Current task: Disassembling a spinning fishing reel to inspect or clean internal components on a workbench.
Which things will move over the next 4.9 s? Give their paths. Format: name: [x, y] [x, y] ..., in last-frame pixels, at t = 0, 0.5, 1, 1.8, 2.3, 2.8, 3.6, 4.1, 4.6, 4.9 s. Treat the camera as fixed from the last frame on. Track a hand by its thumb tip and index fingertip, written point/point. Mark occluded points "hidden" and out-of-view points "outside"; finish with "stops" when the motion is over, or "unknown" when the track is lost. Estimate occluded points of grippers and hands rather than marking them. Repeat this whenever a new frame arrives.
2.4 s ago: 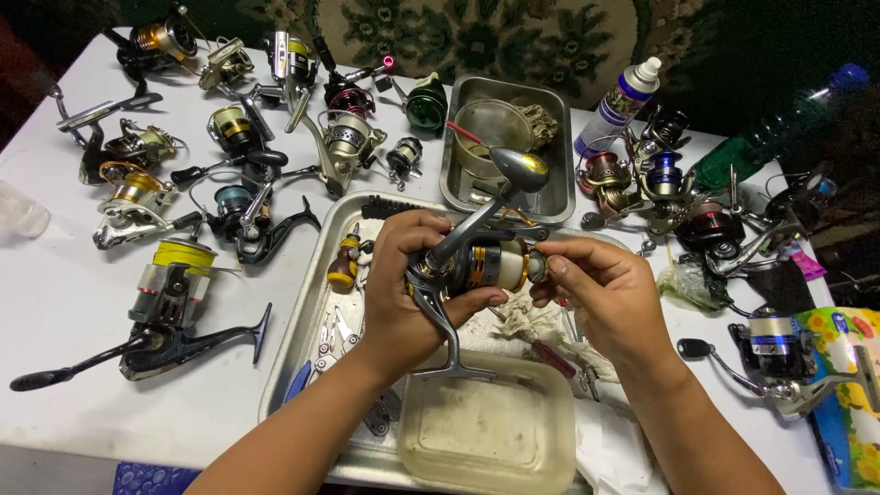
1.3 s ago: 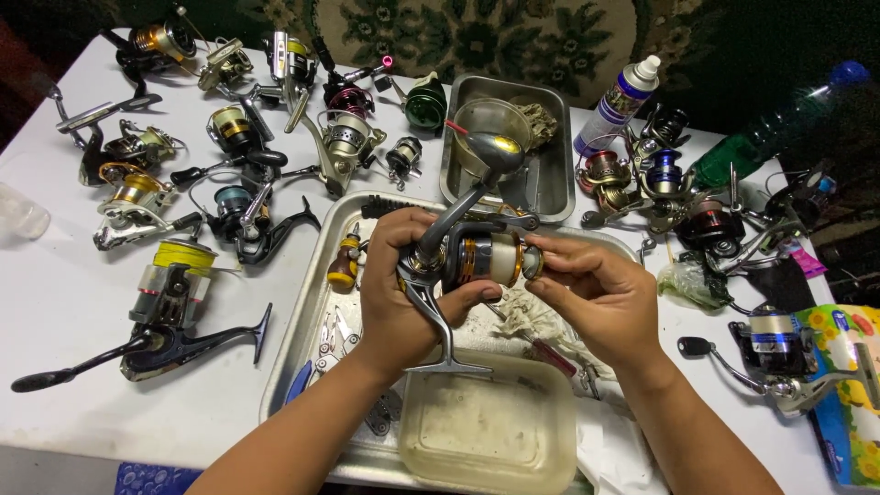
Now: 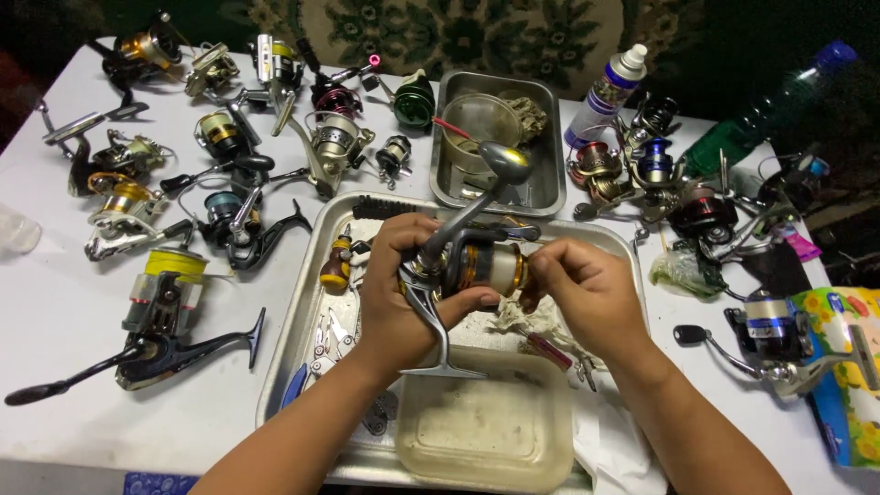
silver spinning reel with orange-gold spool: [458, 269] [457, 268] [459, 268] [462, 265] [457, 262] [454, 258] [474, 272] [484, 282] stops
silver and gold drag knob: [529, 272] [521, 274] [523, 279] [523, 278] [520, 274] [514, 279] [505, 287] [516, 297] stops
left hand: [490, 295]/[427, 247] [490, 293]/[425, 244] [489, 301]/[430, 250] [489, 297]/[429, 248] [487, 295]/[427, 246] [485, 288]/[426, 239] [457, 253]/[465, 250] [466, 265]/[470, 262] stops
right hand: [534, 261]/[525, 278] [528, 268]/[525, 288] [526, 267]/[541, 302] [530, 271]/[536, 300] [525, 255]/[540, 301] [531, 255]/[539, 288] [534, 254]/[538, 233] [538, 261]/[552, 256] [540, 256]/[550, 257] [538, 255]/[549, 249]

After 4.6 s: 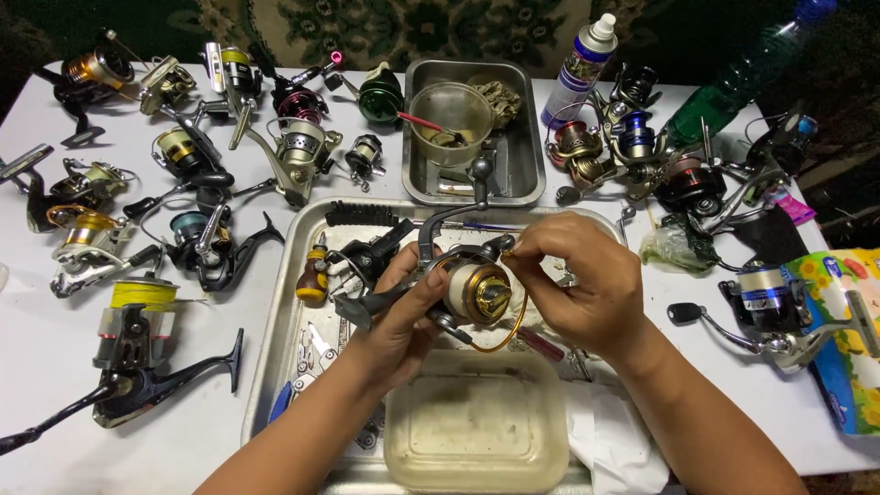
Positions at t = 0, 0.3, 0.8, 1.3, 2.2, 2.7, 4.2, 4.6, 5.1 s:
silver spinning reel with orange-gold spool: [455, 282] [452, 280] [389, 266] [381, 280] [579, 194] [535, 277] [455, 303] stops
silver and gold drag knob: [492, 296] [491, 291] [474, 259] hidden hidden hidden hidden hidden hidden
black spinning reel with copper handle: [367, 257] [367, 257] [367, 257] [367, 257] [367, 257] [367, 257] [354, 256] [286, 206] [321, 190]
left hand: [438, 265]/[446, 261] [437, 266]/[442, 260] [420, 254]/[379, 222] [472, 311]/[404, 233] [535, 277]/[559, 206] [391, 225]/[399, 175] [361, 298]/[380, 216] [302, 260]/[306, 182] [288, 177]/[298, 176]
right hand: [509, 251]/[517, 251] [507, 249]/[517, 242] [479, 277]/[482, 238] [530, 223]/[520, 249] [554, 279]/[566, 193] [554, 330]/[552, 256] [563, 293]/[565, 259] [434, 283]/[436, 273] [441, 260]/[442, 261]

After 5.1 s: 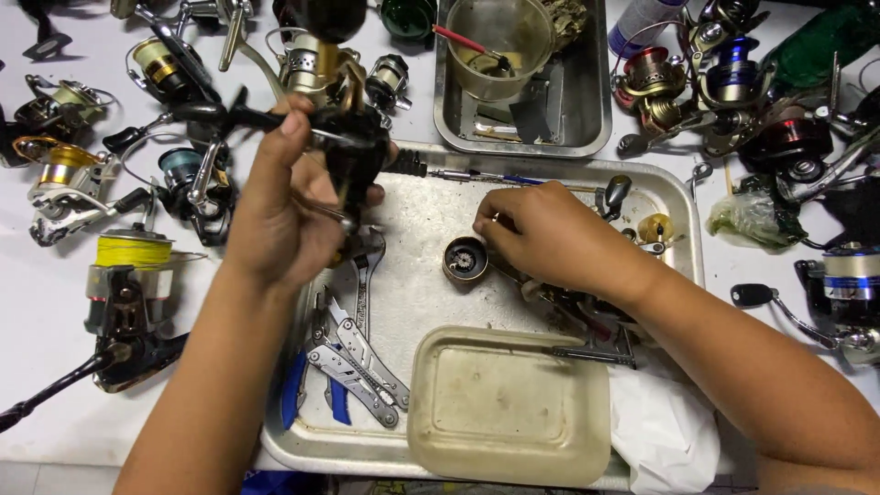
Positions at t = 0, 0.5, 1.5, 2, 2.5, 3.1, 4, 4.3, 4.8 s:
black spinning reel with copper handle: [346, 144] [365, 156] [379, 182] [387, 198] [397, 199] [403, 202] [404, 202] [406, 203] [414, 207]
black and gold spool: [465, 260] [466, 258] [545, 176] [525, 197] [499, 212] [498, 218] [505, 210] [518, 207] [504, 204]
left hand: [301, 123]/[313, 118] [313, 140]/[328, 138] [383, 193]/[379, 148] [411, 218]/[380, 165] [419, 221]/[387, 165] [436, 238]/[400, 165] [444, 242]/[398, 166] [446, 240]/[395, 165] [454, 247]/[403, 190]
right hand: [482, 225]/[482, 225] [468, 294]/[453, 232] [534, 221]/[562, 119] [508, 239]/[541, 155] [486, 245]/[507, 178] [491, 243]/[498, 195] [495, 245]/[511, 181] [513, 241]/[524, 162] [532, 222]/[515, 158]

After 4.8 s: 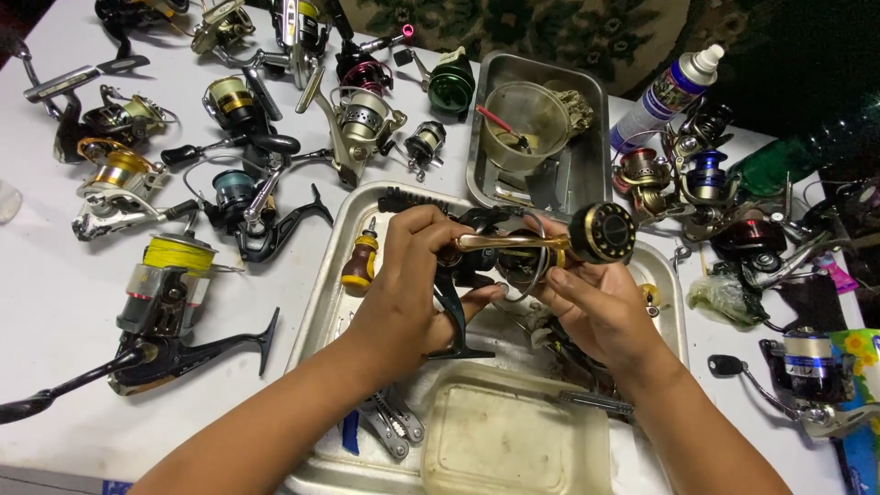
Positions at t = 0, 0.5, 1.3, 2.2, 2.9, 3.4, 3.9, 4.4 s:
black spinning reel with copper handle: [470, 247] [472, 248] [485, 258] [464, 248] [463, 260] [480, 255] stops
black and gold spool: [529, 257] [529, 259] [537, 263] [520, 260] [507, 277] [529, 272] stops
left hand: [496, 286]/[464, 232] [491, 288]/[465, 237] [494, 294]/[488, 254] [488, 289]/[456, 220] [482, 277]/[466, 242] [494, 293]/[468, 231] [490, 291]/[470, 227] [491, 309]/[473, 230]
right hand: [557, 274]/[541, 220] [562, 271]/[543, 218] [571, 254]/[534, 234] [534, 293]/[536, 236] [523, 305]/[538, 257] [532, 293]/[539, 251] stops

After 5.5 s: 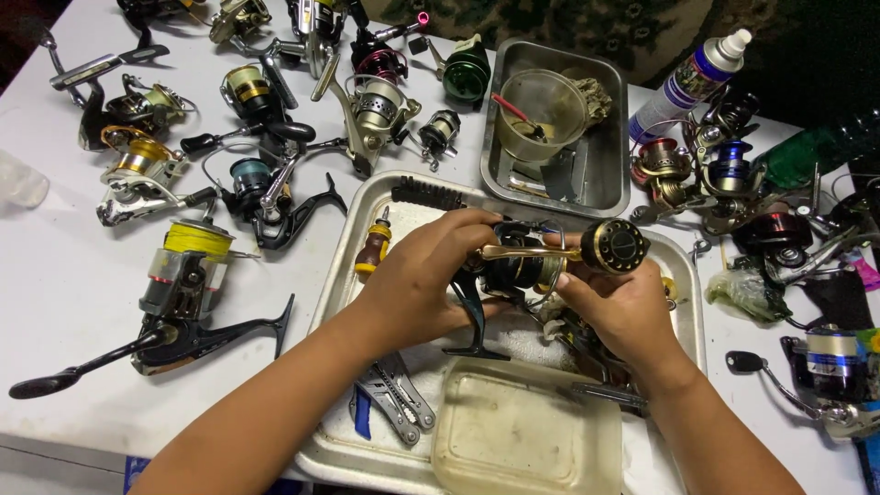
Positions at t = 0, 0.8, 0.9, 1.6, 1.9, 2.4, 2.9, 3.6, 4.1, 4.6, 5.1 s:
black spinning reel with copper handle: [498, 263] [494, 260] [491, 253] [508, 257] [506, 256] [508, 257] [508, 260] [508, 265] [482, 255] [487, 258] [475, 259]
black and gold spool: [545, 269] [541, 262] [536, 257] [553, 264] [553, 263] [555, 265] [555, 266] [550, 272] [539, 258] [532, 266] [528, 262]
left hand: [504, 304]/[498, 244] [504, 301]/[499, 237] [506, 297]/[490, 227] [490, 299]/[493, 231] [488, 302]/[493, 233] [496, 304]/[494, 235] [498, 303]/[498, 237] [497, 303]/[495, 234] [500, 292]/[487, 222] [487, 272]/[476, 222] [498, 288]/[470, 224]
right hand: [552, 275]/[550, 241] [557, 272]/[550, 243] [554, 292]/[563, 221] [531, 326]/[568, 209] [531, 328]/[567, 210] [531, 326]/[563, 210] [535, 316]/[553, 206] [543, 316]/[544, 215] [558, 297]/[557, 215] [555, 276]/[543, 248] [543, 279]/[540, 249]

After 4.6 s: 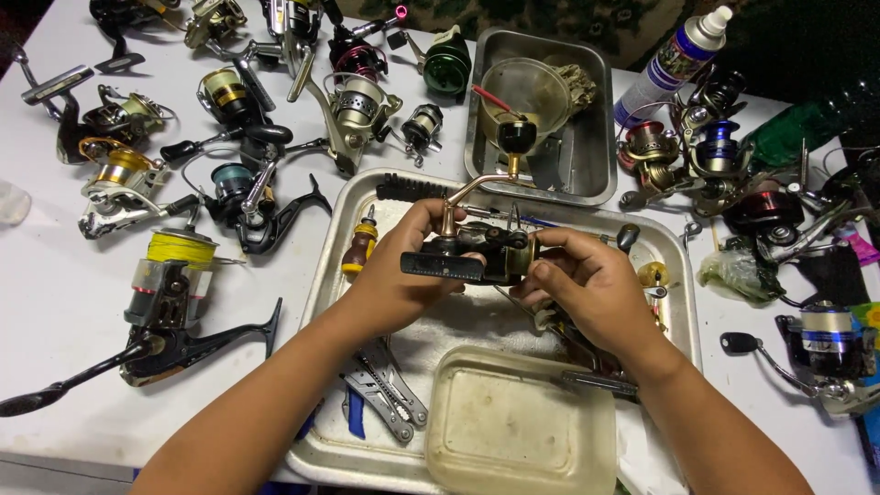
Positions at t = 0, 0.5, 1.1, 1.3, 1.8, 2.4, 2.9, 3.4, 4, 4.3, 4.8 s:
black spinning reel with copper handle: [472, 253] [459, 255] [403, 189] [405, 192] [402, 196] [413, 196] [437, 218] [445, 227] stops
black and gold spool: [518, 258] [513, 255] [430, 158] [439, 168] [434, 176] [444, 178] [473, 207] [493, 229] stops
black and silver drag knob: hidden hidden [509, 250] [509, 250] [509, 250] [508, 246] [544, 203] [527, 228] [517, 232] stops
left hand: [471, 268]/[459, 217] [481, 283]/[453, 219] [403, 181]/[406, 178] [414, 188]/[410, 205] [414, 185]/[398, 210] [423, 177]/[407, 198] [446, 211]/[426, 209] [471, 242]/[426, 207] [474, 254]/[425, 210] [474, 256]/[429, 208] [476, 258]/[437, 200]
right hand: [540, 267]/[529, 240] [528, 271]/[524, 241] [528, 214]/[524, 191] [521, 221]/[514, 200] [515, 240]/[510, 218] [511, 265]/[506, 239] [541, 230]/[533, 181] [524, 245]/[527, 206] [520, 246]/[515, 220] [526, 240]/[519, 221] [526, 236]/[520, 230]

